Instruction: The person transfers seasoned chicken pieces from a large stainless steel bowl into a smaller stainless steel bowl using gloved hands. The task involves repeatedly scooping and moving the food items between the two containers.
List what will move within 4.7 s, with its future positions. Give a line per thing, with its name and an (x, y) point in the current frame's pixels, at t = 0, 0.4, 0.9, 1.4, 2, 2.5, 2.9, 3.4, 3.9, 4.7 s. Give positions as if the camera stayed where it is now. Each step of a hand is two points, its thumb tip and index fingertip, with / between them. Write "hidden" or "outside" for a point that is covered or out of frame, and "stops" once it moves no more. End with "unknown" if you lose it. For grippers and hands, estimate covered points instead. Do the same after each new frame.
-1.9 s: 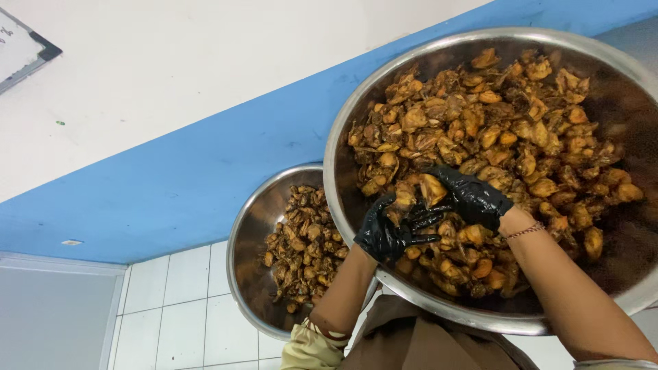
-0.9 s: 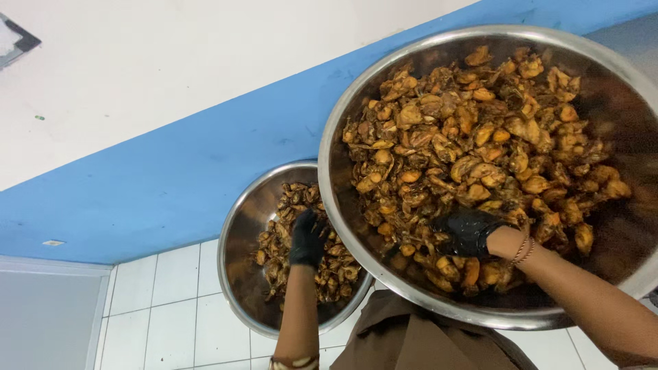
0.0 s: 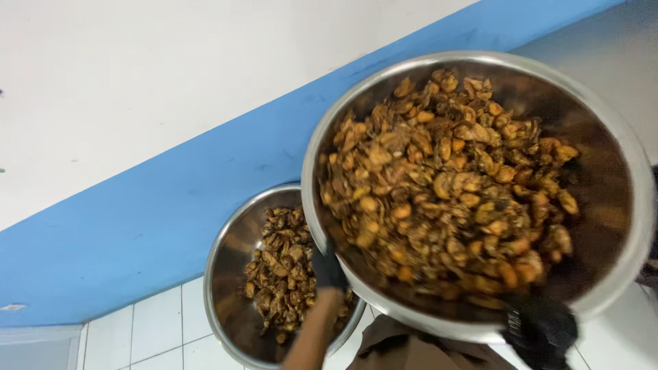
large stainless steel bowl: (477, 195) (470, 185) stops
handful of seasoned chicken pieces: hidden hidden hidden (405, 219) (426, 211) (340, 231) (290, 249) hidden hidden hidden
left hand: (330, 240)/(327, 236) (362, 290)/(354, 299) (372, 228)/(359, 195) (366, 240)/(357, 210) (420, 244)/(413, 240) (326, 224)/(345, 220) (270, 246)/(285, 241) (368, 227)/(362, 206) (364, 209)/(362, 207) (411, 241)/(408, 232)
right hand: (481, 295)/(490, 287) (549, 272)/(553, 256) (422, 233)/(410, 210) (409, 206)/(403, 213) (443, 191)/(435, 182) (406, 217)/(400, 205) (410, 258)/(397, 249) (418, 211)/(421, 182) (421, 195)/(425, 175) (410, 205)/(416, 183)

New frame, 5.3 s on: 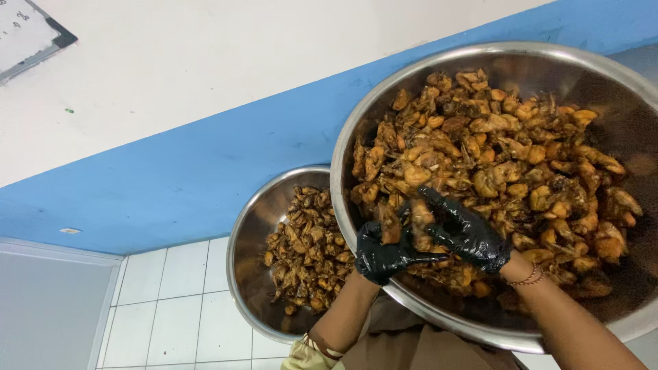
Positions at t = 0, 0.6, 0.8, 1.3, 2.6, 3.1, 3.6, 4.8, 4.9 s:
handful of seasoned chicken pieces: hidden hidden hidden hidden hidden hidden (443, 204) (369, 239) (333, 238)
left hand: (383, 210)/(417, 201) (278, 237)/(298, 219) (347, 211)/(346, 199) (389, 233)/(392, 217) (273, 232)/(286, 217) (367, 214)/(367, 206) (378, 214)/(381, 196) (357, 219)/(371, 224) (316, 225)/(328, 221)
right hand: (429, 224)/(423, 188) (429, 235)/(422, 216) (428, 240)/(425, 223) (425, 239)/(436, 230) (435, 234)/(438, 230) (431, 228)/(449, 233) (458, 183)/(445, 190) (435, 218)/(438, 218) (435, 240)/(450, 238)

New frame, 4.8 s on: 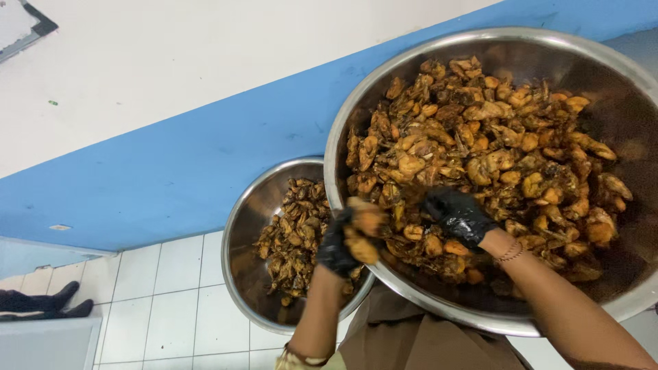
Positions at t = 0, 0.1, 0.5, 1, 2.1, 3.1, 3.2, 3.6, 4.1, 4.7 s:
handful of seasoned chicken pieces: (363, 230) (327, 230) (302, 230) hidden hidden hidden hidden hidden hidden hidden
handful of seasoned chicken pieces: hidden hidden hidden hidden hidden (398, 248) (400, 248) (414, 246) (390, 211) (413, 209)
left hand: (351, 211)/(365, 215) (310, 217)/(321, 213) (278, 222)/(278, 214) (390, 201)/(399, 202) (383, 206)/(404, 195) (315, 211)/(318, 201) (342, 209)/(348, 201) (394, 208)/(404, 205) (380, 199)/(394, 204) (389, 201)/(404, 197)
right hand: (429, 208)/(431, 207) (429, 230)/(443, 227) (428, 260)/(422, 251) (427, 206)/(418, 193) (433, 188)/(423, 186) (410, 250)/(401, 236) (409, 243)/(400, 231) (414, 229)/(404, 223) (418, 171)/(401, 150) (431, 183)/(421, 187)

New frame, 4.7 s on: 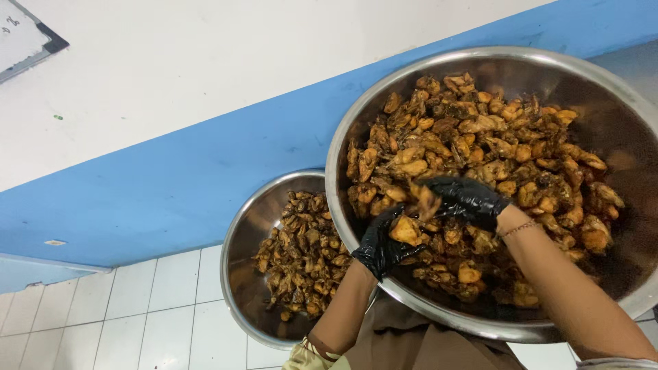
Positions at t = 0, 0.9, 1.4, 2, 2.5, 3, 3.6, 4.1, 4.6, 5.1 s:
handful of seasoned chicken pieces: hidden hidden (374, 217) (386, 211) (301, 253) hidden hidden hidden hidden hidden
handful of seasoned chicken pieces: hidden hidden hidden hidden hidden (433, 200) (440, 196) (399, 215) (287, 255) hidden
left hand: (390, 211)/(404, 207) (279, 246)/(291, 237) (368, 201)/(375, 200) (363, 206)/(376, 198) (285, 239)/(299, 231) (348, 222)/(347, 212) (393, 216)/(379, 213) (374, 210)/(380, 213) (263, 248)/(276, 237) (331, 194)/(336, 193)
right hand: (430, 192)/(421, 197) (419, 239)/(429, 238) (405, 188)/(400, 177) (409, 203)/(407, 193) (465, 222)/(458, 221) (432, 209)/(427, 191) (446, 185)/(434, 181) (412, 218)/(407, 189) (423, 185)/(423, 162) (428, 199)/(439, 166)

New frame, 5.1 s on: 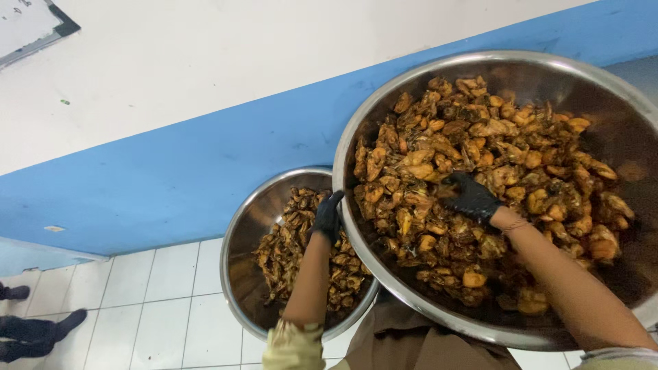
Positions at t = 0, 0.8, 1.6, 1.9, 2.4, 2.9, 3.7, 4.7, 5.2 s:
handful of seasoned chicken pieces: hidden (609, 293) (484, 202) (429, 192) (317, 240) hidden hidden hidden hidden
handful of seasoned chicken pieces: hidden hidden hidden hidden hidden (434, 204) (402, 206) (298, 231) hidden
left hand: (338, 192)/(343, 191) (341, 220)/(338, 221) (433, 207)/(427, 174) (400, 184)/(410, 186) (291, 236)/(307, 226) (301, 218)/(293, 207) (372, 206)/(372, 198) (278, 232)/(284, 230) (386, 211)/(384, 202)
right hand: (438, 202)/(450, 169) (581, 293)/(619, 275) (476, 188)/(471, 189) (450, 186)/(452, 168) (417, 213)/(411, 188) (434, 218)/(441, 206) (425, 212)/(419, 206) (450, 252)/(455, 237) (452, 215)/(442, 209)

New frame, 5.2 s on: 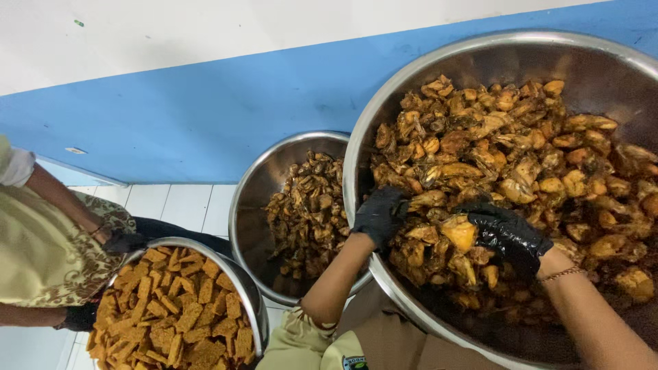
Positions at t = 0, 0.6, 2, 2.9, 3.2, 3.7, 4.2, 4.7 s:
handful of seasoned chicken pieces: (459, 232) (479, 217) (448, 196) hidden hidden hidden hidden hidden
handful of seasoned chicken pieces: hidden hidden hidden (486, 228) (494, 182) (484, 184) (400, 228) hidden
left hand: (405, 204)/(405, 194) (399, 214)/(404, 201) (437, 173)/(450, 182) (304, 164)/(293, 157) (468, 209)/(473, 182) (470, 186)/(470, 180) (381, 218)/(385, 212) (282, 208)/(279, 204)
right hand: (477, 220)/(466, 211) (491, 195)/(475, 194) (469, 205)/(469, 166) (510, 231)/(508, 215) (502, 200)/(505, 183) (509, 201)/(500, 174) (480, 254)/(461, 235) (462, 258)/(447, 248)

